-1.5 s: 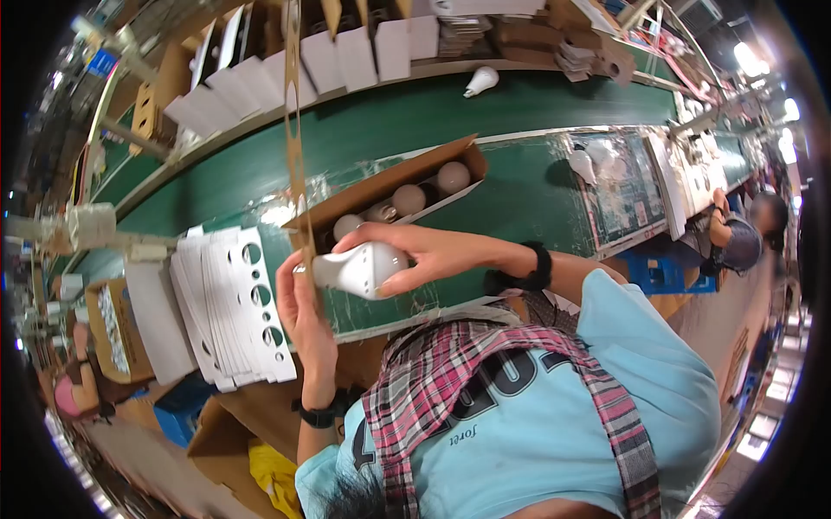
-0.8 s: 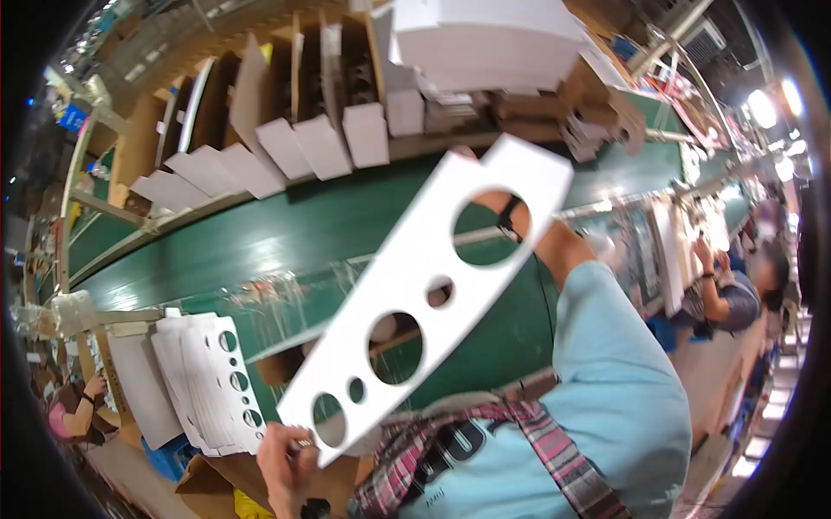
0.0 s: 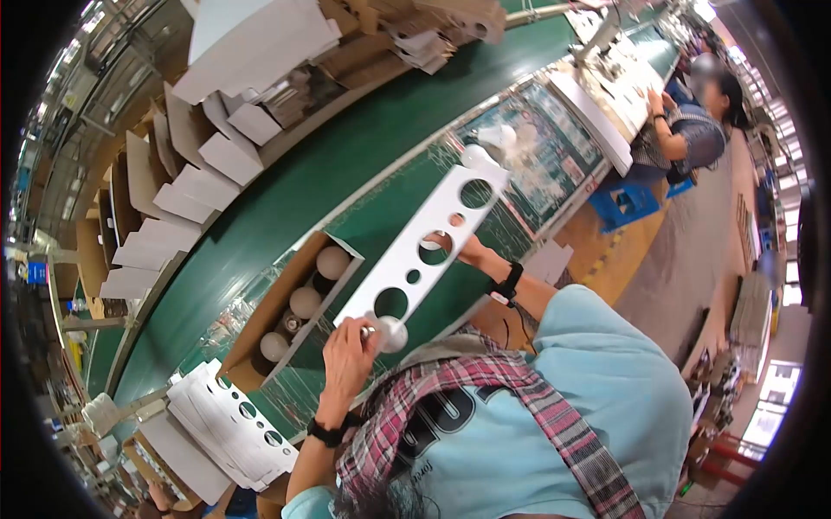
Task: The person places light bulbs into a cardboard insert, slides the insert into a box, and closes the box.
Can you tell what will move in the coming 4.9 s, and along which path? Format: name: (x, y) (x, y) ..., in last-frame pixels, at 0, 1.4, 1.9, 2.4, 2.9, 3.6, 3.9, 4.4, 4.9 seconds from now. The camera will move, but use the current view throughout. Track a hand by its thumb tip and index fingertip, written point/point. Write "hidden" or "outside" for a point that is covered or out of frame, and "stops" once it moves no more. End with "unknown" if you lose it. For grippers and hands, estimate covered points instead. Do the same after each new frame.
white cardboard insert with holes: (422, 253) (391, 297) (378, 311) (389, 305) (277, 332) (275, 329) (275, 323) (272, 325) (279, 326)
white light bulb: (387, 333) hidden hidden (361, 362) (252, 386) (249, 371) hidden hidden hidden
white light bulb: (441, 241) (424, 255) (405, 274) (414, 281) (299, 299) (300, 302) (300, 292) hidden hidden
left hand: (377, 336)/(367, 327) (365, 367)/(356, 364) (366, 363)/(356, 360) (368, 362)/(360, 357) (254, 394)/(245, 391) (253, 382)/(247, 376) (253, 375)/(247, 370) (252, 380)/(250, 365) (261, 367)/(256, 360)
right hand: (426, 233)/(425, 223) (431, 248)/(421, 235) (420, 267)/(407, 253) (421, 281)/(414, 273) (310, 300)/(300, 290) (307, 307)/(301, 299) (304, 291)/(299, 283) (298, 294)/(297, 288) (315, 298)/(300, 292)

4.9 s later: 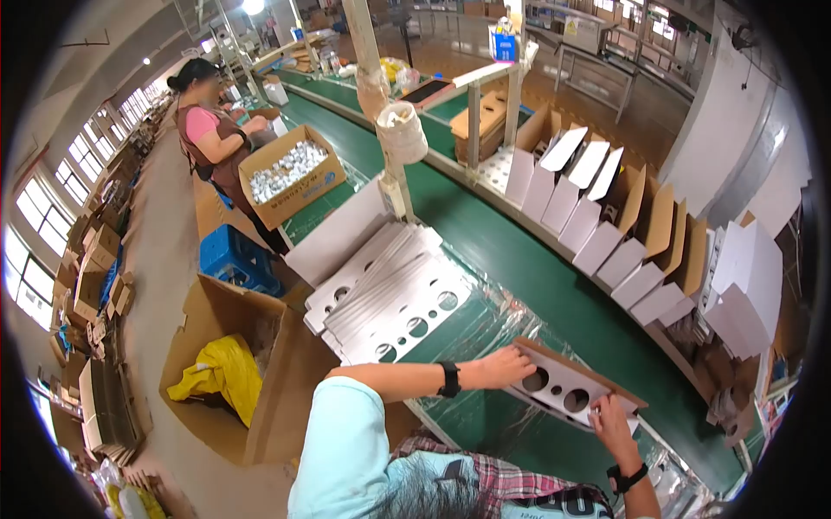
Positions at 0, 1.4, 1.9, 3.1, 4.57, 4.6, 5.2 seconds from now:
white cardboard insert with holes: (566, 392) (569, 398) (568, 396) (578, 292) (557, 266) stops
white light bulb: hidden (521, 371) hidden (541, 261) (524, 242) stops
white light bulb: hidden (587, 410) (587, 410) (606, 309) (589, 289) stops
long white cardboard box: (575, 385) (566, 392) (569, 390) (581, 291) (559, 268) stops
long white cardboard box: (338, 231) (338, 231) (338, 231) (338, 231) (451, 380) (469, 381) (554, 391)
left hand: (516, 372)/(525, 369) (536, 409)/(556, 389) (510, 398)/(531, 387) (386, 203)/(374, 193) (438, 369)/(479, 347) (461, 371)/(500, 352) (556, 366)/(574, 335)
right hand: (592, 418)/(598, 406) (616, 431)/(622, 433) (611, 433)/(621, 427) (621, 349)/(623, 340) (548, 405)/(563, 384) (551, 406)/(566, 386) (609, 422)/(611, 419)

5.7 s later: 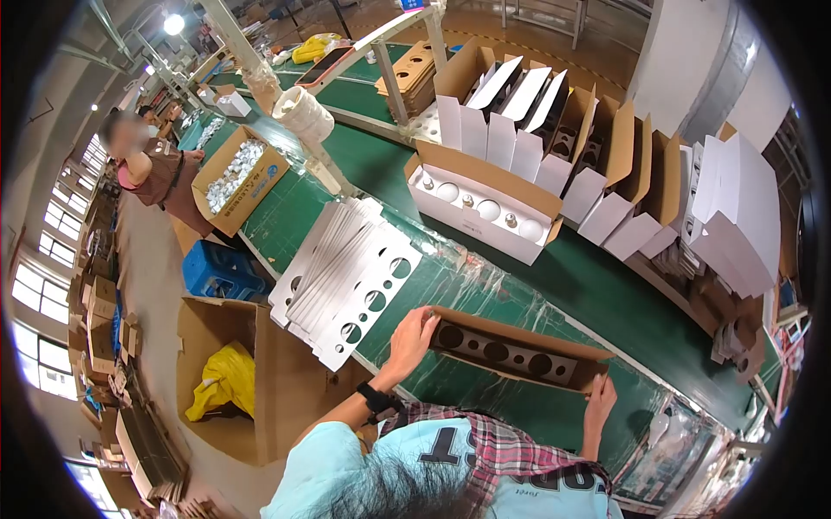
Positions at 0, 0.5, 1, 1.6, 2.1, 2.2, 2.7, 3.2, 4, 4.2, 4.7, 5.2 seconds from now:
long white cardboard box: (517, 352) (516, 358) (510, 352) (535, 361) (524, 357) stops
white light bulb: (659, 426) (659, 426) (661, 421) (626, 415) (520, 427) (530, 410) (500, 355) (492, 356) (486, 351) stops
left hand: (434, 318)/(430, 310) (397, 305)/(398, 299) (438, 367)/(453, 349) (491, 386)/(507, 366) (496, 418)/(510, 401) (487, 405)/(496, 379) (482, 350)/(482, 352) (480, 349)/(485, 352) (478, 337)/(485, 336) (475, 337)/(483, 335) (479, 335)/(485, 333) (483, 340)/(486, 339)
right hand: (600, 374)/(596, 385) (617, 393)/(610, 386) (647, 417)/(667, 418) (653, 427)/(637, 405) (533, 442)/(526, 412) (542, 419)/(534, 395) (496, 342)/(498, 340) (485, 358)/(493, 352) (472, 349)/(498, 338) (473, 349)/(500, 328) (467, 352)/(497, 338) (473, 372)/(479, 349)

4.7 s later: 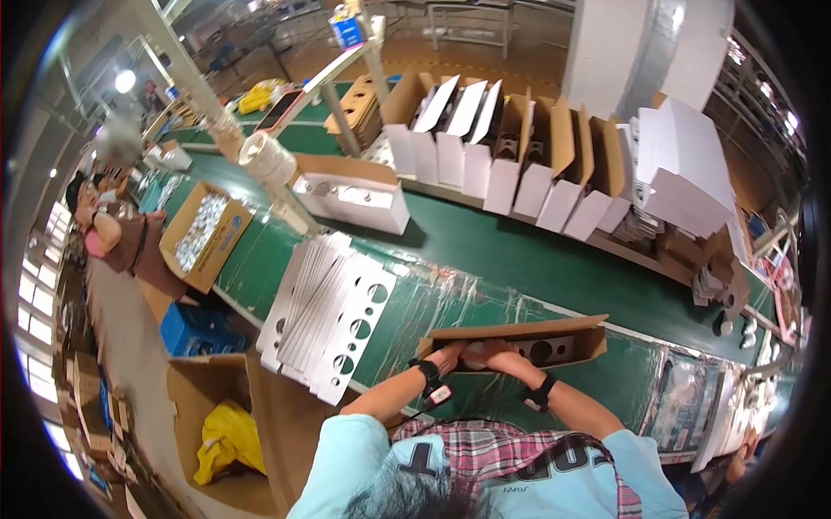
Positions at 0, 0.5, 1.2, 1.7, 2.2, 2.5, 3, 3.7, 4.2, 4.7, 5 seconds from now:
long white cardboard box: (514, 346) (514, 346) (490, 342) (510, 348) (503, 342) (503, 342) (503, 342) (503, 342) (503, 342) (503, 342) (509, 348)
white light bulb: (475, 354) (475, 354) (457, 350) stops
white light bulb: (681, 377) (681, 377) (681, 377) (677, 373) (628, 371) (583, 399) (538, 398) (514, 349) stops
left hand: (466, 339)/(472, 337) (471, 344)/(474, 343) (412, 340)/(414, 337) (457, 385)/(468, 362) (587, 365)/(580, 356) (562, 393)/(563, 375) (503, 398)/(508, 368) (468, 371)/(480, 366) (477, 377)/(482, 365) (514, 380)/(526, 358) (510, 373)/(517, 365)
right hand: (460, 356)/(484, 338) (470, 372)/(470, 351) (658, 349)/(659, 344) (666, 377)/(683, 369) (620, 387)/(638, 368) (576, 422)/(600, 391) (550, 417)/(546, 381) (502, 359)/(523, 344) (505, 351)/(514, 343) (586, 351)/(587, 336) (664, 355)/(666, 352)

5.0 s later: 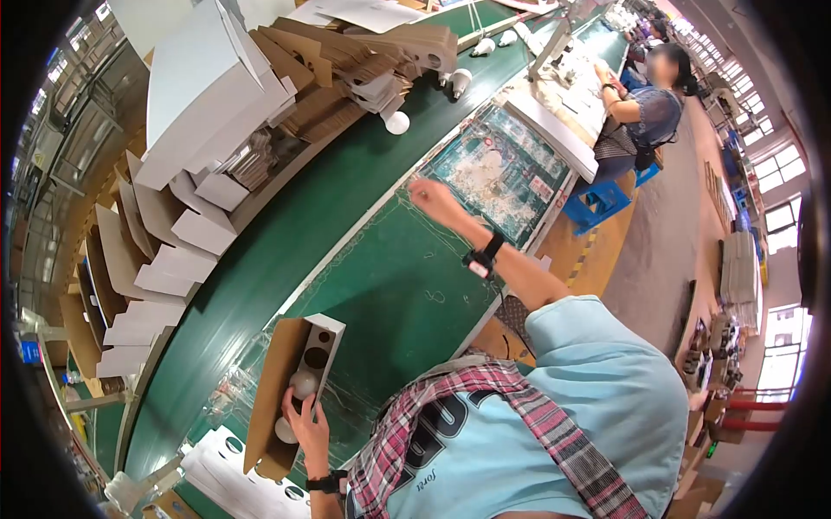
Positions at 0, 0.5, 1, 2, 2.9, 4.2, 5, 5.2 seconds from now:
white light bulb: (395, 121) (382, 129) (328, 282) (298, 361) (315, 344) stops
white light bulb: (460, 82) (460, 82) (460, 82) (460, 82) (460, 82) (372, 205) (274, 466) (268, 461)
left hand: (318, 406)/(312, 397) (318, 414)/(312, 402) (302, 388)/(280, 365) (317, 410)/(310, 397) (314, 410)/(306, 394) (311, 429)/(288, 412) (298, 446)/(291, 435) (301, 452)/(294, 437)
right hand: (410, 198)/(409, 191) (372, 132)/(390, 125) (361, 293)/(333, 262) (306, 366)/(304, 341) (324, 301)/(318, 286) (405, 200)/(402, 195) (288, 437)/(273, 429) (291, 432)/(273, 423)

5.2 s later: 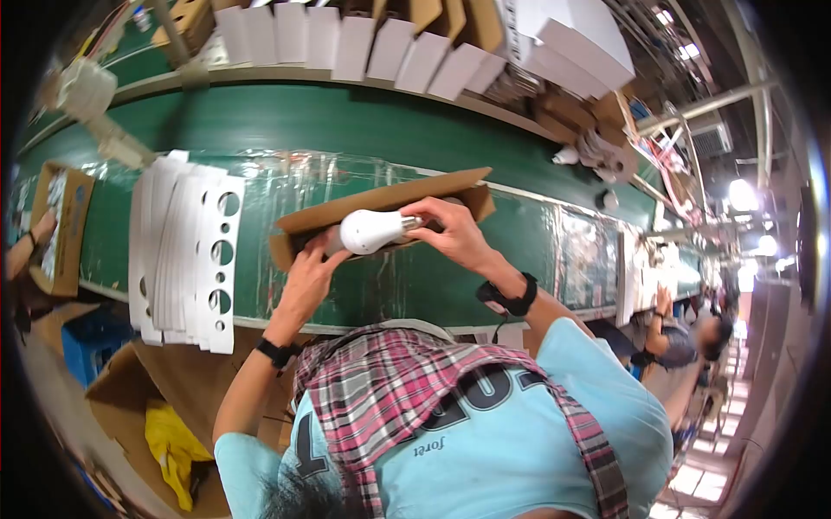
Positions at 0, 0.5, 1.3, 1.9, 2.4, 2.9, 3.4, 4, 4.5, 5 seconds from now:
white cardboard insert with holes: (218, 259) (218, 259) (218, 259) (211, 259) (189, 143) (274, 77) (426, 81) (490, 118) (550, 128) (564, 224)
white light bulb: (566, 156) (566, 156) (566, 156) (566, 156) (566, 156) (528, 141) (563, 163) (575, 213) (600, 221) (562, 245)
left hand: (326, 270)/(346, 251) (322, 273)/(346, 249) (256, 305)/(252, 284) (206, 337)/(199, 324) (223, 261)/(216, 242) (292, 163)/(279, 149) (429, 172)/(429, 164) (487, 221)/(482, 194) (558, 201)/(542, 198) (524, 242)/(520, 233)
right hand: (413, 235)/(408, 212) (404, 234)/(394, 225) (386, 235)/(376, 227) (459, 217)/(453, 204) (545, 164)/(550, 154) (524, 133)/(521, 143) (532, 182)/(520, 162) (533, 231)/(525, 202) (567, 215)/(563, 192) (552, 155)/(555, 143)

